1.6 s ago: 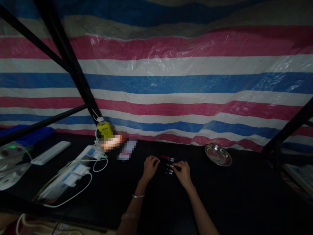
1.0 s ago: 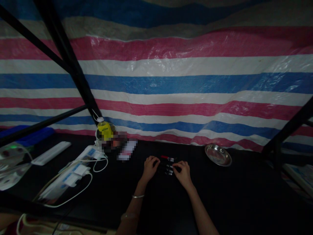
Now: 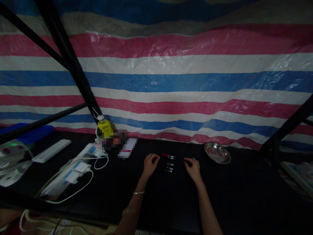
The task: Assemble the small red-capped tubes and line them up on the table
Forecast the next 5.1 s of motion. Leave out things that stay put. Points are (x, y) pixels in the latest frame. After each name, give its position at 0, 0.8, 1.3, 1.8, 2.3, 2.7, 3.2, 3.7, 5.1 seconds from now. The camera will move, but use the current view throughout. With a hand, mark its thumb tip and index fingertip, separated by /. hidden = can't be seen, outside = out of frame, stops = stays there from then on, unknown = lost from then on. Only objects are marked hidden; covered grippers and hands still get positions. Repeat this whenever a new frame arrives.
black-capped marker tube: hidden hidden hidden (180, 160) (179, 160) (173, 160) (169, 158) (169, 158) (163, 159)
left hand: (158, 158)/(159, 158) (175, 156)/(180, 157) (177, 153)/(181, 150) (180, 155)/(181, 154) (180, 159)/(180, 158) (165, 158)/(166, 155) (158, 160)/(158, 154) (159, 160)/(160, 154) (156, 160)/(157, 154)
right hand: (186, 162)/(184, 159) (184, 167)/(184, 166) (184, 162)/(184, 162) (183, 161)/(182, 161) (179, 163)/(178, 156) (180, 161)/(179, 157) (179, 159)/(178, 157) (178, 158)/(177, 157) (167, 160)/(163, 159)

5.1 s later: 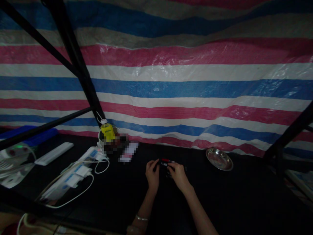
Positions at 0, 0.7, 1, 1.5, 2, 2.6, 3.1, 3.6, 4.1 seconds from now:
black-capped marker tube: (164, 164) (162, 162) (168, 162) (172, 164) (169, 162) (169, 164) stops
left hand: (157, 165)/(158, 159) (162, 165)/(163, 160) (166, 165)/(164, 162) (168, 165)/(168, 165) (164, 160)/(165, 160) (162, 161)/(164, 161) (161, 161)/(163, 162) stops
right hand: (168, 165)/(164, 164) (164, 160)/(162, 152) (174, 159)/(173, 158) (179, 161)/(177, 161) (175, 164)/(175, 164) (175, 167)/(174, 165) (176, 168)/(173, 166) (176, 168)/(173, 166) (183, 164)/(180, 161)

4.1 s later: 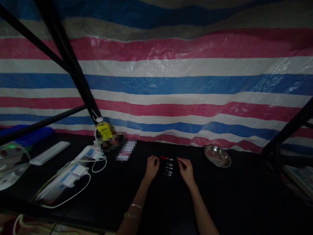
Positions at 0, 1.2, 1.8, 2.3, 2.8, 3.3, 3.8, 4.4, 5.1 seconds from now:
left hand: (157, 161)/(160, 161) (184, 172)/(187, 172) (185, 175)/(190, 175) (184, 175)/(190, 172) (185, 175)/(190, 173) (183, 171)/(186, 171) (183, 172)/(186, 171) (183, 172)/(185, 171) (182, 169)/(182, 168)
right hand: (181, 162)/(178, 159) (190, 165)/(187, 162) (189, 164)/(187, 164) (187, 163)/(187, 162) (186, 162)/(186, 159) (186, 162)/(186, 159) (186, 162)/(186, 159) (186, 162)/(186, 159) (183, 164)/(182, 160)

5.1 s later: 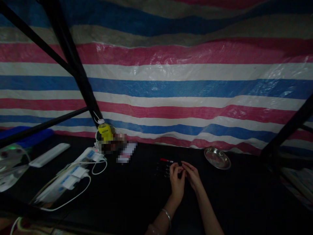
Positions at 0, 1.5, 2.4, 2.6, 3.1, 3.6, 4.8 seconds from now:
left hand: (182, 171)/(183, 170) (160, 160)/(162, 156) (160, 163)/(162, 158) (161, 164)/(163, 159) (170, 165)/(171, 161) (167, 158)/(168, 156) (159, 160)/(161, 159)
right hand: (183, 166)/(182, 162) (171, 162)/(171, 159) (174, 164)/(172, 162) (174, 164)/(173, 164) (175, 157)/(174, 151) (178, 159)/(178, 158) (172, 163)/(171, 162)

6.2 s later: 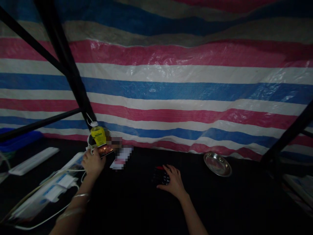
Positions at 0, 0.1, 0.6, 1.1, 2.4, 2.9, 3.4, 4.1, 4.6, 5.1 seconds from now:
red-capped marker tube: (160, 168) (160, 168) (160, 168) (160, 168) (160, 168) (160, 168) (160, 168) (164, 168) (181, 156) (174, 158)
left hand: (105, 154)/(98, 148) (104, 155)/(96, 147) (109, 154)/(95, 144) (109, 154)/(102, 146) (106, 152)/(100, 147) (107, 150)/(95, 147) (97, 145)/(94, 145) (154, 161)/(155, 160) (152, 158)/(152, 161) (159, 156)/(159, 153)
right hand: (159, 188)/(163, 166) (159, 189)/(163, 166) (159, 187)/(164, 165) (159, 187)/(165, 165) (159, 187)/(164, 166) (159, 186)/(165, 166) (161, 182)/(165, 165) (170, 168)/(169, 166) (183, 161)/(182, 160) (177, 163)/(176, 163)

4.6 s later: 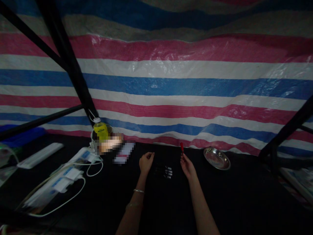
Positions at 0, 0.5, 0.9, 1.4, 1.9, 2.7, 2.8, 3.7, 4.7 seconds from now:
red-capped marker tube: (182, 150) (175, 153) (170, 153) (169, 156) (167, 156) (167, 160) stops
black-capped marker tube: (165, 168) (165, 168) (165, 168) (165, 168) (165, 168) (165, 168) (165, 168) (166, 166) (176, 153)
left hand: (154, 153)/(154, 155) (161, 150)/(160, 148) (172, 152)/(171, 148) (167, 157)/(166, 155) (164, 155)/(164, 155) (166, 158)/(166, 158) (167, 160)/(166, 158) (165, 159)/(166, 159) (158, 153)/(158, 154)
right hand: (183, 155)/(183, 155) (178, 157)/(177, 157) (176, 159)/(174, 158) (175, 159)/(173, 156) (180, 157)/(178, 156) (185, 161)/(181, 158) (185, 161)/(181, 158) (169, 165)/(170, 164) (178, 156)/(176, 157)

